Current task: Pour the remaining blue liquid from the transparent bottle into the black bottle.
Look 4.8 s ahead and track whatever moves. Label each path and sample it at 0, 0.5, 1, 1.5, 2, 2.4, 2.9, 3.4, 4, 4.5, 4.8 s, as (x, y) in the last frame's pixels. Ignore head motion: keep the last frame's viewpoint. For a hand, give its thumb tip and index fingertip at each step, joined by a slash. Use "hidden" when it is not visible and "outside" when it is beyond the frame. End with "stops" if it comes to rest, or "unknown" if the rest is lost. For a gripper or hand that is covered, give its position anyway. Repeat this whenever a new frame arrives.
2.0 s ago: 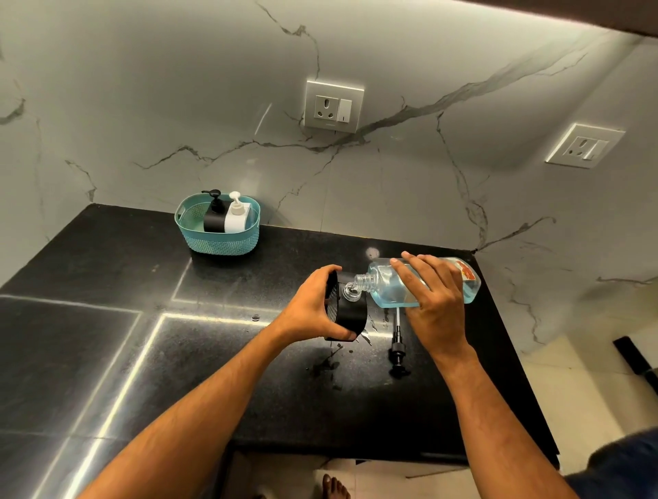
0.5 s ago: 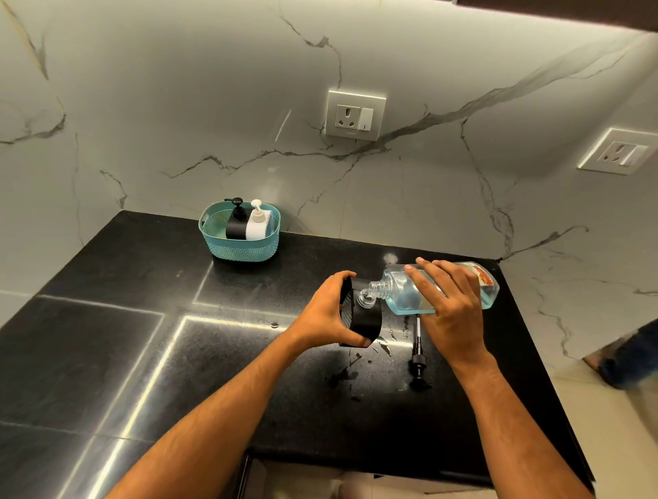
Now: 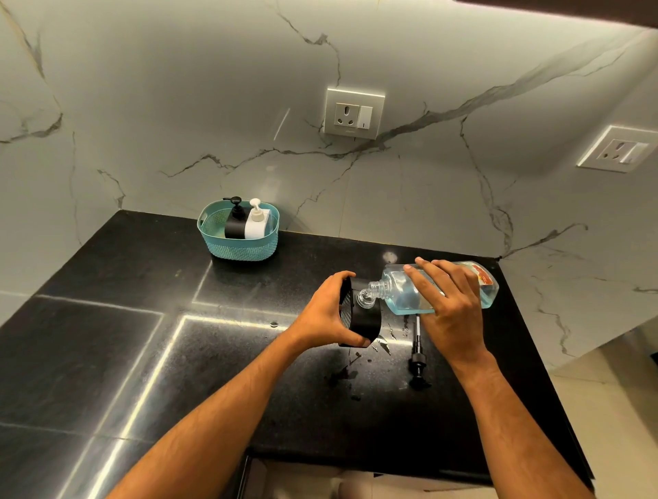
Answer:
transparent bottle with blue liquid: (434, 288) (434, 288) (434, 286) (432, 285) (410, 281) (411, 285) (415, 258) (414, 244) stops
black square bottle: (360, 313) (361, 312) (361, 311) (360, 310) (359, 303) (358, 300) stops
left hand: (369, 341)/(356, 275) (369, 341)/(357, 276) (368, 339)/(356, 275) (369, 338)/(356, 275) (367, 330)/(353, 267) (365, 328)/(354, 269) (363, 325)/(351, 269) stops
right hand: (414, 302)/(418, 263) (415, 300)/(417, 263) (417, 299)/(417, 262) (416, 298)/(417, 262) (402, 301)/(422, 262) (394, 293)/(419, 255) (406, 266)/(425, 233) (406, 251)/(424, 224) (409, 255)/(424, 225) (412, 255)/(434, 218) (417, 257)/(449, 221)

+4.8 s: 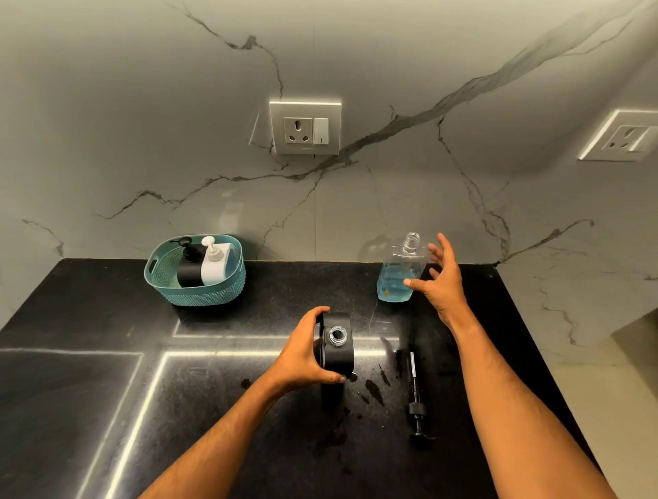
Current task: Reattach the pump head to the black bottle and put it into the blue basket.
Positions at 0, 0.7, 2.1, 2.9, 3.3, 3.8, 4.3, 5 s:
black square bottle: (335, 346) (337, 381) (332, 389) stops
black pump head with short tube: (416, 409) (414, 399) (382, 372) (330, 370) (336, 368) stops
left hand: (344, 377)/(330, 310) (349, 420)/(331, 343) (340, 427)/(325, 351) stops
right hand: (403, 285)/(436, 239) (404, 378)/(423, 371) (374, 395)/(375, 373) (328, 382)/(330, 372) (305, 409)/(319, 351) (313, 395)/(339, 376) (323, 396)/(336, 364) (325, 395)/(336, 354)

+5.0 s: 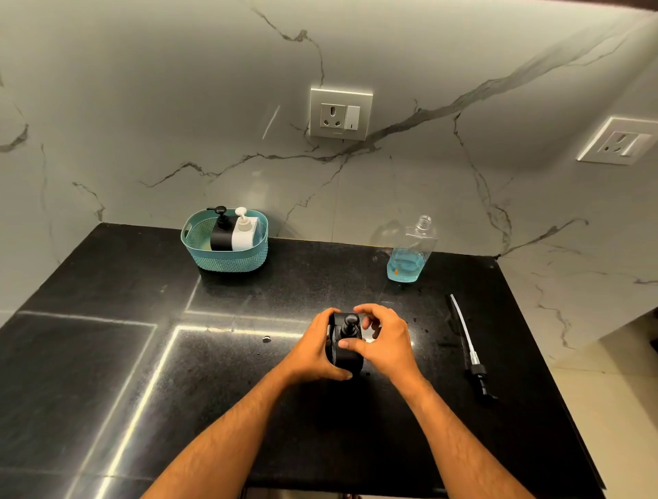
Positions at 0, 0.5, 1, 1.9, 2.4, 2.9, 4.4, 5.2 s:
black square bottle: (345, 345) (345, 348) (345, 348) (345, 347) (344, 345) (346, 344) (173, 207) (194, 212)
black pump head with short tube: (351, 325) (351, 327) (351, 325) (351, 325) (351, 324) (351, 323) (172, 181) (191, 189)
left hand: (351, 371)/(343, 314) (351, 371)/(344, 317) (350, 371)/(344, 316) (350, 372)/(344, 317) (351, 371)/(344, 319) (352, 372)/(343, 318) (179, 232)/(178, 181) (196, 232)/(195, 189)
right hand: (342, 344)/(353, 311) (344, 346)/(341, 323) (346, 345)/(343, 321) (341, 343)/(349, 317) (339, 342)/(345, 317) (338, 341)/(348, 315) (167, 220)/(176, 175) (185, 223)/(195, 189)

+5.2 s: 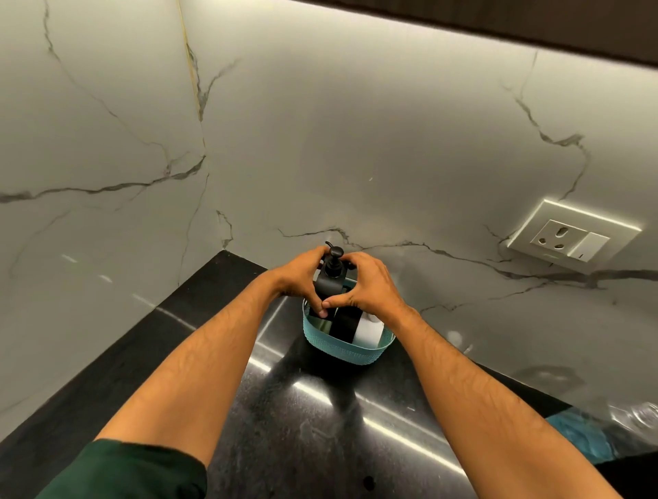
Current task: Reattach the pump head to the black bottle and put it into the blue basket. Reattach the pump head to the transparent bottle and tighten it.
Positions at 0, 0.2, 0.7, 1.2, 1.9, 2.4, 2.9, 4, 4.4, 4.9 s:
transparent bottle with blue liquid: (601, 432) (601, 432) (601, 432) (601, 432) (601, 432) (601, 432) (601, 432) (595, 432) (590, 434) (561, 447)
black square bottle: (330, 289) (331, 295) (328, 300) (328, 305) (322, 308) stops
black pump head with short tube: (333, 261) (331, 270) (333, 281) (330, 286) stops
left hand: (327, 315)/(335, 259) (321, 321)/(333, 271) (318, 326)/(327, 285) (317, 325)/(323, 283) (330, 322)/(320, 262) (402, 383)/(378, 304) (547, 490)/(519, 390) (634, 473)/(594, 399) (618, 458)/(592, 407) (585, 473)/(562, 424)
right hand: (321, 304)/(338, 262) (320, 310)/(336, 274) (317, 322)/(339, 287) (322, 321)/(340, 292) (335, 312)/(363, 292) (412, 367)/(439, 334) (564, 478)/(593, 441) outside outside outside

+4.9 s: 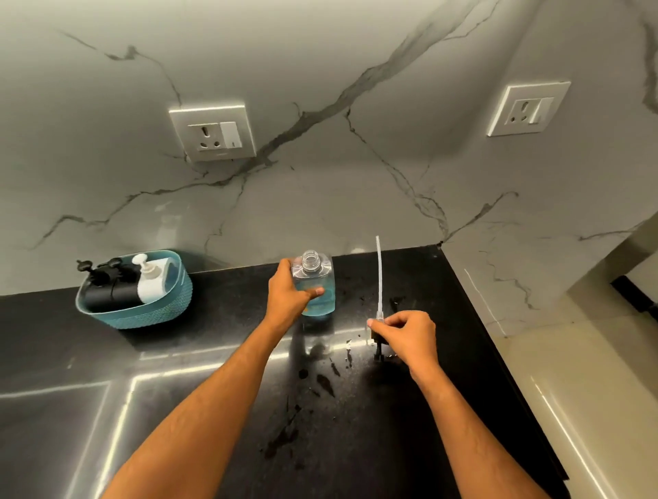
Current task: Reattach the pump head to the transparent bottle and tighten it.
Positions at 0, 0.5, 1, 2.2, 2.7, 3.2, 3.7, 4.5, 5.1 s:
transparent bottle with blue liquid: (315, 286) (247, 321) (213, 342) (232, 336) (241, 335) (255, 339) (260, 348) (263, 347) (263, 355)
black pump head with long white tube: (379, 325) (319, 319) (283, 292) (273, 252) (246, 271) (228, 307) (243, 315) (252, 307) (254, 321)
left hand: (322, 293)/(302, 271) (253, 333)/(228, 304) (219, 354)/(191, 327) (239, 348)/(211, 319) (246, 347)/(220, 319) (261, 349)/(234, 318) (266, 357)/(240, 327) (270, 357)/(247, 326) (277, 359)/(253, 327)
right hand: (368, 322)/(378, 330) (302, 319)/(315, 320) (243, 324)/(267, 294) (242, 283)/(253, 230) (230, 286)/(228, 253) (219, 300)/(216, 301) (229, 334)/(211, 283) (225, 330)/(250, 315) (241, 344)/(251, 317)

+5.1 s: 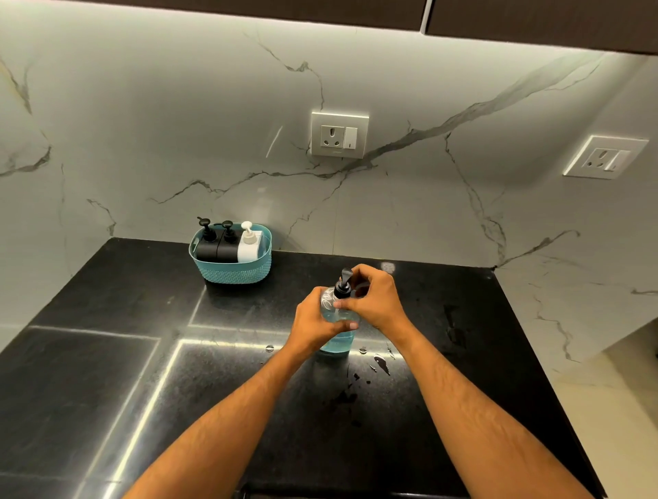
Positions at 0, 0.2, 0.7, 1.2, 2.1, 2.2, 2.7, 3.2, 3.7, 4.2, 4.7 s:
transparent bottle with blue liquid: (337, 322) (337, 321) (338, 317) (346, 308) (351, 304) (352, 303) (355, 301) (353, 303) (352, 300) (373, 295) (418, 272)
black pump head with long white tube: (342, 288) (342, 288) (342, 278) (350, 270) (356, 261) (359, 261) (361, 258) (359, 259) (359, 256) (381, 252) (423, 234)
left hand: (355, 324)/(335, 296) (356, 323)/(335, 290) (358, 314)/(337, 285) (366, 307)/(344, 276) (371, 298)/(349, 266) (373, 300)/(352, 266) (377, 294)/(354, 264) (374, 297)/(352, 266) (374, 296)/(352, 265) (389, 289)/(373, 263) (439, 269)/(415, 244)
right hand: (334, 302)/(344, 282) (334, 302)/(340, 270) (341, 293)/(346, 261) (341, 286)/(355, 262) (352, 274)/(357, 246) (347, 276)/(362, 254) (343, 270)/(363, 240) (347, 270)/(360, 247) (352, 267)/(356, 246) (371, 262)/(385, 240) (436, 275)/(443, 241)

